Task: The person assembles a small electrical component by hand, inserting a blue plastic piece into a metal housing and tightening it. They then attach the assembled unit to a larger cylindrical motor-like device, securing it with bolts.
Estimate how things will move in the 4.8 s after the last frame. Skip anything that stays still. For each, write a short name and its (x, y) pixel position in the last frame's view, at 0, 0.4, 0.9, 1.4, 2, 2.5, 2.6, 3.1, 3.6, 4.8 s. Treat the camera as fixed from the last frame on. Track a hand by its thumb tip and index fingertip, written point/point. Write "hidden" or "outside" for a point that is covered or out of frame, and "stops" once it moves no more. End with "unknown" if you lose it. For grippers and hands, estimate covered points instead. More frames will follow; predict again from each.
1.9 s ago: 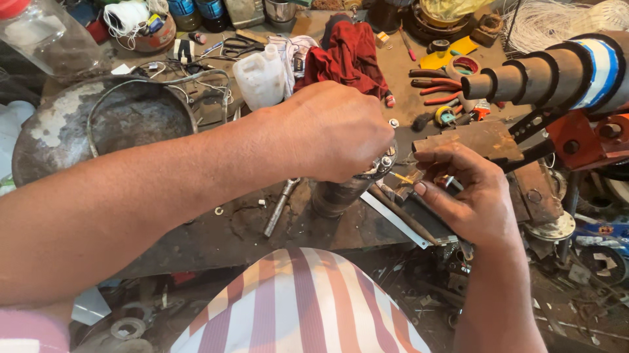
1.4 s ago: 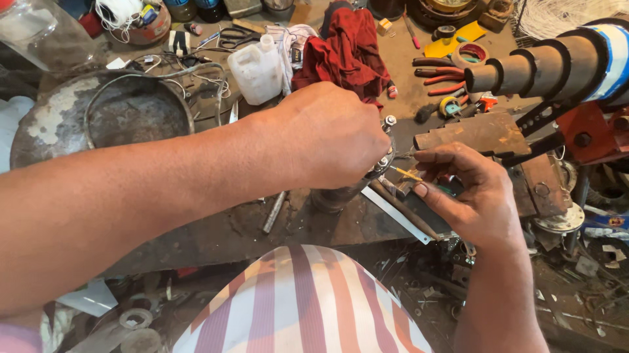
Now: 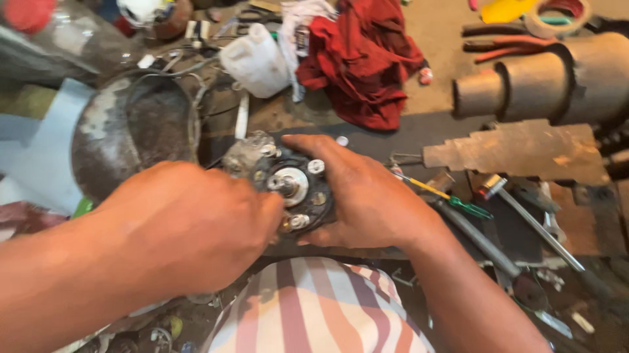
grey cable with metal connector and coloured wire ends: (200, 71) (178, 100) (162, 89) (152, 101) (140, 104) (149, 93) (152, 93) (157, 102) (167, 96) (255, 80)
left hand: (250, 236)/(237, 222) (199, 218)/(205, 198) (178, 199)/(211, 194) (204, 223)/(215, 202) (206, 257)/(198, 238) (240, 220)/(228, 203) (251, 221)/(239, 204) (247, 204)/(244, 192) (257, 213)/(248, 197) (235, 237)/(206, 222)
right hand: (308, 241)/(289, 135) (309, 241)/(294, 137) (350, 280)/(361, 175) (362, 292)/(385, 195) (362, 307)/(385, 216) (364, 313)/(389, 218) (368, 312)/(396, 219) (374, 315)/(399, 221) (375, 311)/(398, 220) (292, 244)/(306, 128)

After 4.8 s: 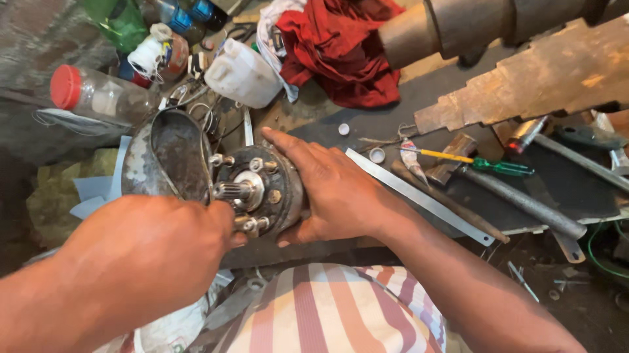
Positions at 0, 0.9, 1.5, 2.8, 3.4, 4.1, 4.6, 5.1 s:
grey cable with metal connector and coloured wire ends: (206, 95) (148, 140) (209, 213) (132, 157) (133, 146) (135, 161) (134, 169) (161, 148)
left hand: (224, 250)/(193, 241) (245, 225)/(228, 216) (257, 224)/(286, 200) (253, 204)/(236, 146) (230, 221)/(251, 210) (257, 245)/(242, 217) (253, 235)/(245, 215) (264, 229)/(259, 220)
right hand: (287, 247)/(269, 128) (288, 244)/(275, 206) (282, 238)/(263, 222) (263, 212)/(283, 201) (282, 233)/(297, 226) (252, 231)/(277, 216) (247, 236)/(241, 216) (278, 253)/(278, 239)

